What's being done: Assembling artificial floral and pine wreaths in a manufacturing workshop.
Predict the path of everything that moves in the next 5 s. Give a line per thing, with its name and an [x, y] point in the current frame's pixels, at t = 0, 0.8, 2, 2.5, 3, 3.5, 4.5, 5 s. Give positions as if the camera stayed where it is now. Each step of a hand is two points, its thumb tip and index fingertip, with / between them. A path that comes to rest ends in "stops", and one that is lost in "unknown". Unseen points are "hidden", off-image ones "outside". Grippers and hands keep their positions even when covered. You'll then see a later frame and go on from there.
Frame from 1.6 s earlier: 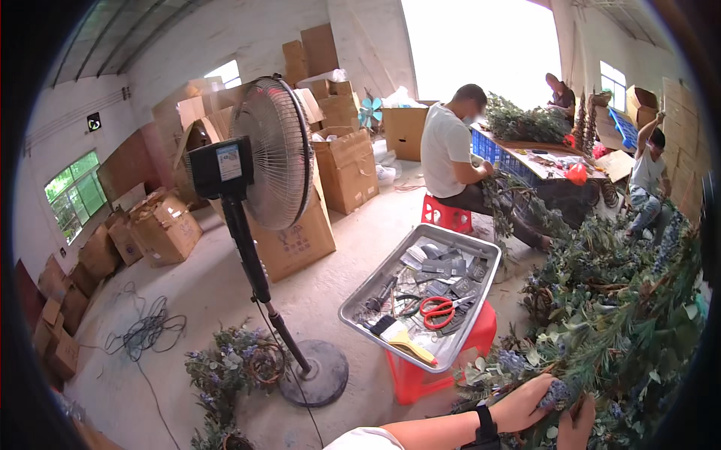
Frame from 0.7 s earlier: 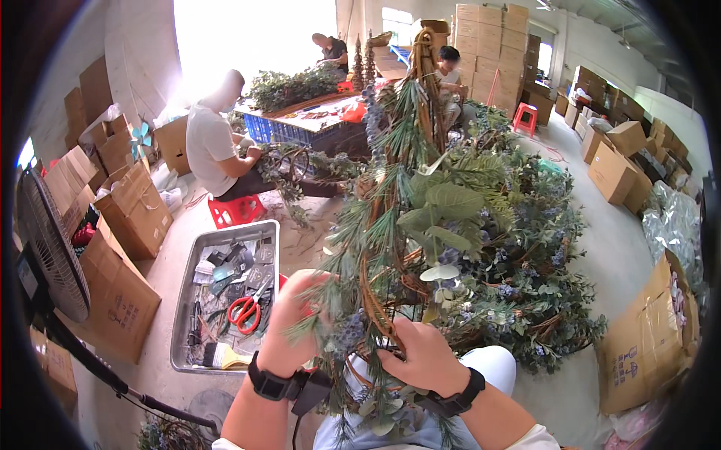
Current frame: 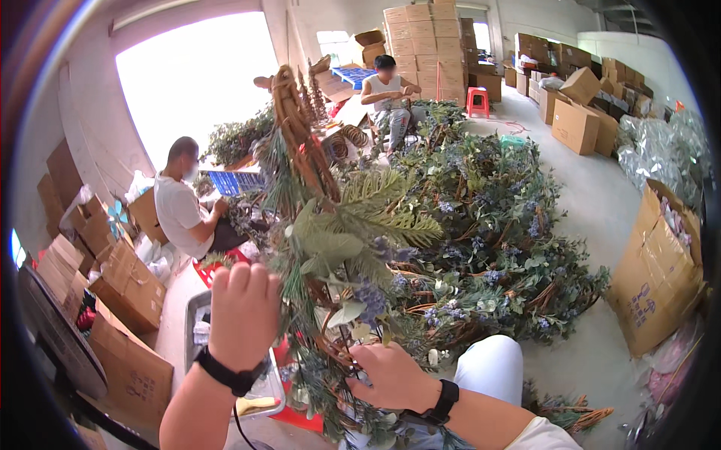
cone-shaped vine decoration with pine and blue berries: [332, 264] [332, 266] [292, 267] [363, 262] [310, 261] [445, 269] [621, 304] [613, 273]
left hand: [272, 307]/[271, 296] [294, 327]/[293, 316] [240, 362]/[241, 354] [377, 443]/[385, 442] [345, 443]/[351, 443] [327, 427]/[336, 419] [394, 411]/[398, 412] [393, 416]/[399, 415]
right hand: [353, 380]/[355, 354] [351, 384]/[355, 355] [327, 396]/[326, 381] [365, 389]/[371, 370] [336, 386]/[344, 364] [421, 350]/[433, 336] [633, 340]/[637, 330] [572, 326]/[586, 329]

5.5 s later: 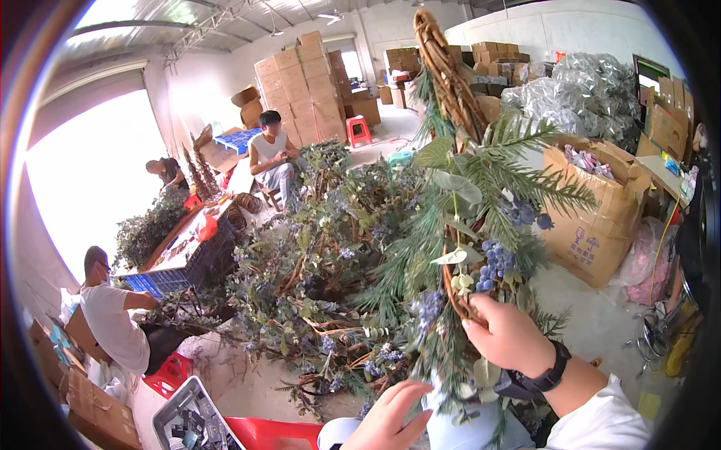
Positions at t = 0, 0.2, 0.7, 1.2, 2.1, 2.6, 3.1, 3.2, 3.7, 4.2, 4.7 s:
cone-shaped vine decoration with pine and blue berries: [467, 236] [463, 249] [465, 256] [406, 266] [390, 274] [378, 263] [312, 321] [296, 333] [275, 354] [291, 343] [368, 269]
left hand: [428, 412]/[427, 384] [452, 382]/[428, 349] [463, 388]/[438, 352] [414, 383]/[418, 367] [438, 403]/[450, 380] [405, 385]/[405, 381] [346, 400]/[301, 402] [342, 409]/[305, 408] [351, 430]/[348, 423] [358, 420]/[372, 423] [374, 382]/[381, 382]
right hand: [467, 328]/[469, 310] [453, 366]/[460, 319] [527, 334]/[525, 328] [476, 364]/[474, 354] [481, 377]/[473, 374] [475, 367]/[469, 368] [433, 389]/[433, 387] [424, 394]/[425, 393] [407, 415]/[407, 410] [425, 401]/[426, 398] [440, 422]/[441, 415]

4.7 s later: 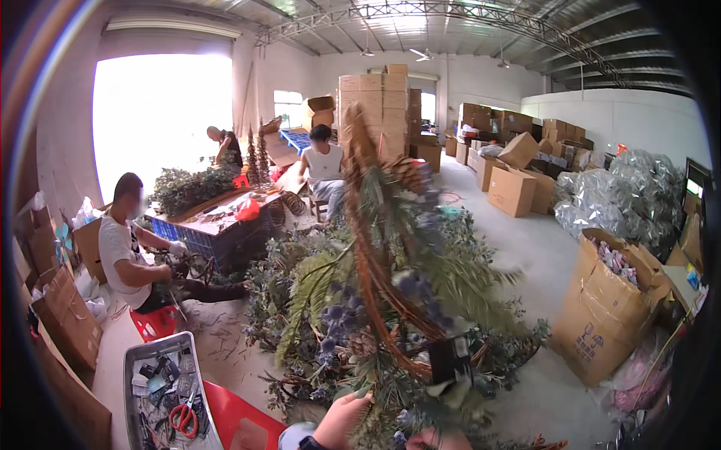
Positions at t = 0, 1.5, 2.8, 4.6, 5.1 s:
cone-shaped vine decoration with pine and blue berries: [400, 298] [339, 339] [506, 317] [523, 314] [530, 307]
left hand: [367, 395]/[373, 397] [348, 429]/[354, 411] [441, 390]/[428, 399] [474, 379]/[467, 383] [481, 379]/[473, 380]
right hand: [412, 447]/[414, 442] outside/[384, 447] [474, 441]/[473, 434] [492, 424]/[485, 411] [505, 435]/[493, 431]

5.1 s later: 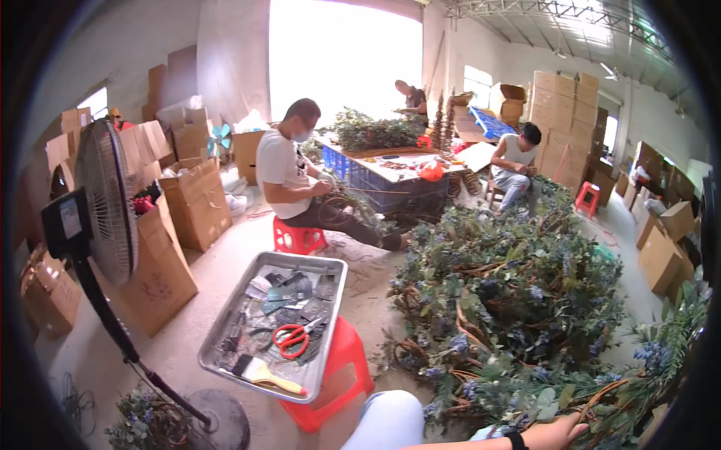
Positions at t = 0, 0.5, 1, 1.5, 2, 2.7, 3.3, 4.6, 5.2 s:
cone-shaped vine decoration with pine and blue berries: [636, 382] [639, 388] [639, 412] [622, 387] [587, 337] [629, 389] [593, 343] [600, 376] [598, 395]
left hand: [584, 426]/[573, 424] [585, 430]/[577, 429] outside/[573, 447] [566, 431]/[557, 428] outside/[516, 432] outside outside outside outside

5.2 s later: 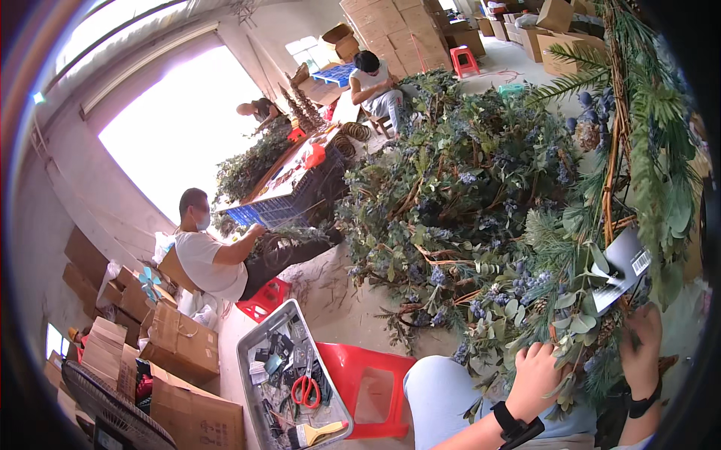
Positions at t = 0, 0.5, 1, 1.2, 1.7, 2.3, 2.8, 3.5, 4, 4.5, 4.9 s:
cone-shaped vine decoration with pine and blue berries: [603, 231] [622, 242] [638, 239] [639, 237] [647, 248] [652, 238] [656, 240] [625, 200] [629, 203] [624, 198] [591, 194]
left hand: [560, 365]/[565, 350] [569, 364]/[574, 347] [583, 359]/[584, 343] [584, 362]/[585, 341] [593, 363]/[595, 346] [587, 362]/[587, 342] [586, 368]/[585, 346] [558, 361]/[561, 352] [558, 363]/[561, 357] [554, 361]/[557, 353] [550, 366]/[552, 351]
right hand: [629, 333]/[632, 324] [638, 363]/[646, 351] [666, 319]/[671, 311] [656, 333]/[662, 325] [655, 362]/[657, 363] [671, 337]/[673, 327] [652, 359]/[655, 353] [622, 357]/[630, 344] [643, 333]/[635, 347] [629, 351]/[633, 342] [619, 337]/[620, 311]

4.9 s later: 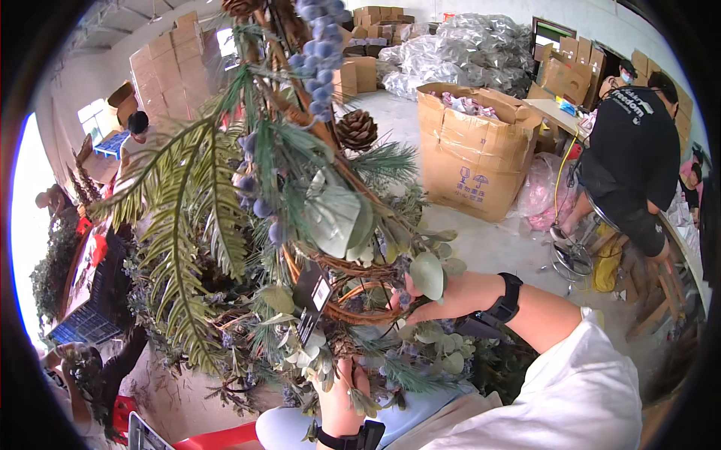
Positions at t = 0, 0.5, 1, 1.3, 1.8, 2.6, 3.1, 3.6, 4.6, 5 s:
cone-shaped vine decoration with pine and blue berries: [315, 214] [270, 227] [346, 202] [359, 197] [326, 228] [257, 254] [270, 250] [275, 255] [267, 246] [280, 246]
left hand: [361, 375]/[352, 363] outside [378, 360]/[356, 319] [353, 336]/[349, 312] [325, 363]/[317, 337] [259, 363]/[264, 353] [272, 373]/[266, 356] [286, 379]/[273, 356] [296, 377]/[290, 357] [295, 384]/[297, 375]
right hand: [409, 322]/[397, 301] [403, 338]/[398, 322] [388, 339]/[389, 330] [374, 341]/[369, 328] [418, 357]/[411, 349] [390, 358]/[380, 351] [398, 377]/[389, 368] [413, 355]/[408, 345] [419, 312]/[416, 306] [428, 322]/[420, 307]

